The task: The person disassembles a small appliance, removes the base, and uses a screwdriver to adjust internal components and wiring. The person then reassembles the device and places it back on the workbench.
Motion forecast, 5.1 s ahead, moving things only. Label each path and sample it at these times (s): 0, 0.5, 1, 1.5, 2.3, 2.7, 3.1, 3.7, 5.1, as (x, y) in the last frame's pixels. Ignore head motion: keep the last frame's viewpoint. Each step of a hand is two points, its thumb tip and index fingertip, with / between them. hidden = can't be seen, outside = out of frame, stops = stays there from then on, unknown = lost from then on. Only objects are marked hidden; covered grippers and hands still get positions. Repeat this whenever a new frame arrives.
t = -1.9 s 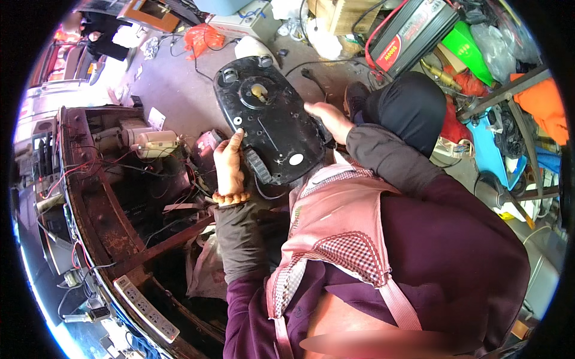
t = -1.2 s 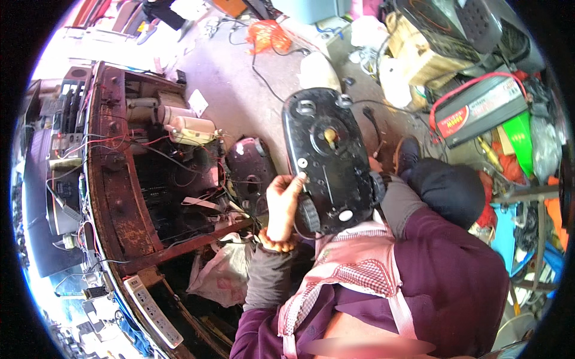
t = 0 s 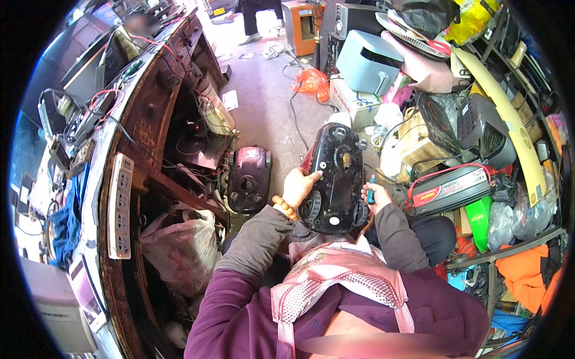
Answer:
black wheeled appliance base: (335, 180) (332, 181) (332, 183) (333, 179) (318, 173) (328, 177) (328, 177) (329, 178) (333, 182)
teal-handled screwdriver: (371, 191) (368, 196) (370, 196) (374, 190) (357, 158) (339, 142) (332, 135) (329, 144) (335, 146)
left hand: (319, 174)/(309, 179) (319, 176)/(308, 181) (322, 189)/(309, 179) (315, 184)/(314, 174) (290, 184)/(292, 180) (306, 186)/(308, 174) (309, 187)/(311, 174) (309, 188)/(311, 174) (315, 191)/(317, 175)
right hand: (367, 182)/(364, 186) (364, 186)/(359, 188) (362, 191)/(363, 191) (366, 184)/(366, 182) (351, 168)/(350, 164) (347, 153)/(343, 138) (339, 127)/(342, 118) (330, 141)/(334, 130) (333, 148)/(334, 137)

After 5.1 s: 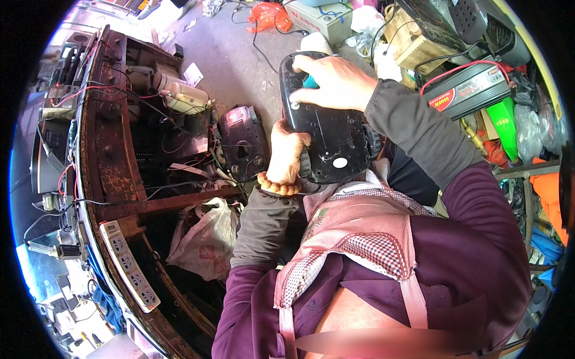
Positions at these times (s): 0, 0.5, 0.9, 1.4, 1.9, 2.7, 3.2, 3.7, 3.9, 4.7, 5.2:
teal-handled screwdriver: (308, 83) (307, 87) (309, 80) (312, 79) (354, 65) (366, 77) (365, 85) (364, 82) (367, 85) stops
right hand: (306, 87)/(303, 73) (295, 86)/(296, 73) (310, 81)/(311, 67) (310, 76)/(312, 62) (355, 48)/(359, 40) (368, 66)/(369, 60) (363, 76)/(367, 71) (368, 84)/(364, 75) (370, 76)/(374, 67) stops

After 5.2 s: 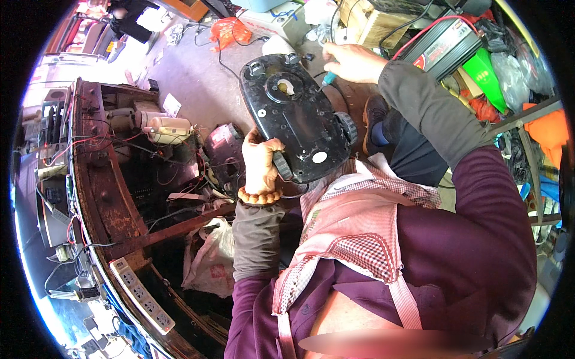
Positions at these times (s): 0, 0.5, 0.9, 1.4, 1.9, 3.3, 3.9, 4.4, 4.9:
teal-handled screwdriver: (330, 77) (330, 77) (332, 77) (331, 74) (332, 79) (339, 50) (335, 49) (334, 51) (338, 47)
right hand: (326, 69)/(329, 57) (336, 69)/(335, 58) (333, 70)/(333, 58) (332, 69)/(333, 59) (333, 69)/(331, 61) (341, 36)/(342, 31) (339, 34)/(339, 30) (335, 39)/(336, 34) (341, 32)/(342, 29)

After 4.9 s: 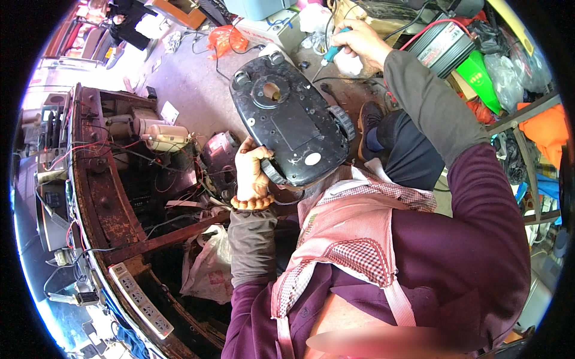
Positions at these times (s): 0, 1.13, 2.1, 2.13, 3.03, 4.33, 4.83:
black wheeled appliance base: (288, 119) (289, 118) (355, 51) (356, 48) (460, 121) (434, 146) (439, 158)
teal-handled screwdriver: (330, 55) hidden (336, 113) stops
cream and red appliance housing with wiring: hidden hidden (287, 129) (287, 130) (274, 130) stops
left hand: (269, 151)/(266, 132) (268, 151)/(267, 134) (264, 137)/(250, 132) (265, 136)/(250, 133) (251, 146)/(251, 145) (250, 152)/(251, 151) (250, 152)/(251, 151)
right hand: (332, 40)/(333, 37) (331, 122)/(313, 106) (386, 48)/(384, 46) (387, 44)/(386, 42) (468, 150)/(472, 138) (444, 162)/(445, 162) (442, 179)/(441, 181)

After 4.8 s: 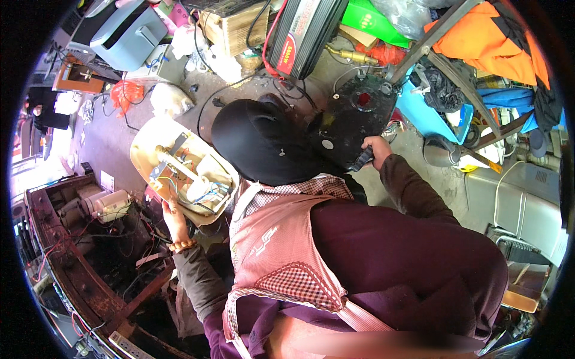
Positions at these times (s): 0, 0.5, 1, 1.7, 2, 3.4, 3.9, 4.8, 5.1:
black wheeled appliance base: (352, 121) (349, 69) (342, 77) (335, 68) (335, 69) (339, 77) hidden hidden hidden
cream and red appliance housing with wiring: (184, 171) (184, 168) (184, 171) (184, 173) (184, 172) (187, 169) (187, 163) (196, 167) (192, 169)
left hand: (170, 197)/(172, 194) (169, 197)/(171, 194) (169, 198)/(170, 193) (170, 202)/(171, 198) (170, 201)/(171, 197) (168, 199)/(161, 200) (177, 191)/(173, 186) (194, 197)/(191, 194) (187, 201)/(184, 197)
right hand: (363, 141)/(364, 142) (360, 91)/(360, 88) (349, 75)/(352, 80) (338, 66)/(345, 71) (345, 62)/(355, 67) (319, 88)/(319, 83) (160, 144)/(154, 136) (174, 157)/(164, 152) (172, 155)/(166, 152)

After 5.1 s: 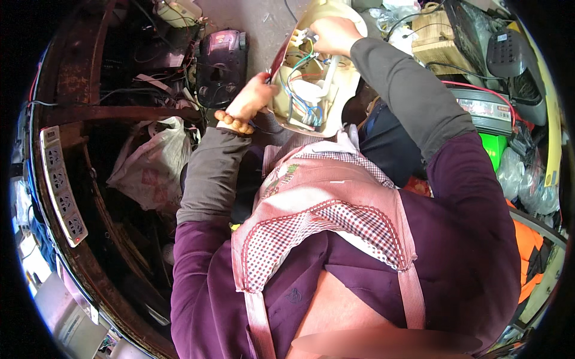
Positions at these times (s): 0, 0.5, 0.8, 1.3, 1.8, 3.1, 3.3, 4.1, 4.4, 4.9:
cream and red appliance housing with wiring: (314, 72) (302, 44) (297, 54) (292, 49) (297, 64) (295, 64) (295, 62) (290, 64) stops
left hand: (276, 85)/(270, 77) (183, 60)/(182, 60) (278, 70)/(285, 76) (263, 62)/(269, 53) (260, 72)/(260, 65) (257, 78)/(260, 86) (255, 75)/(259, 83) (260, 74)/(259, 75) (239, 60)/(229, 58) (253, 58)/(249, 52)
right hand: (320, 44)/(315, 35) (324, 24)/(329, 28) (316, 34)/(320, 38) (322, 47)/(321, 55) (321, 83)/(327, 101) (341, 60)/(342, 70) (342, 56)/(343, 67) (333, 64)/(339, 62) (340, 64)/(348, 63) (340, 47)/(342, 42)

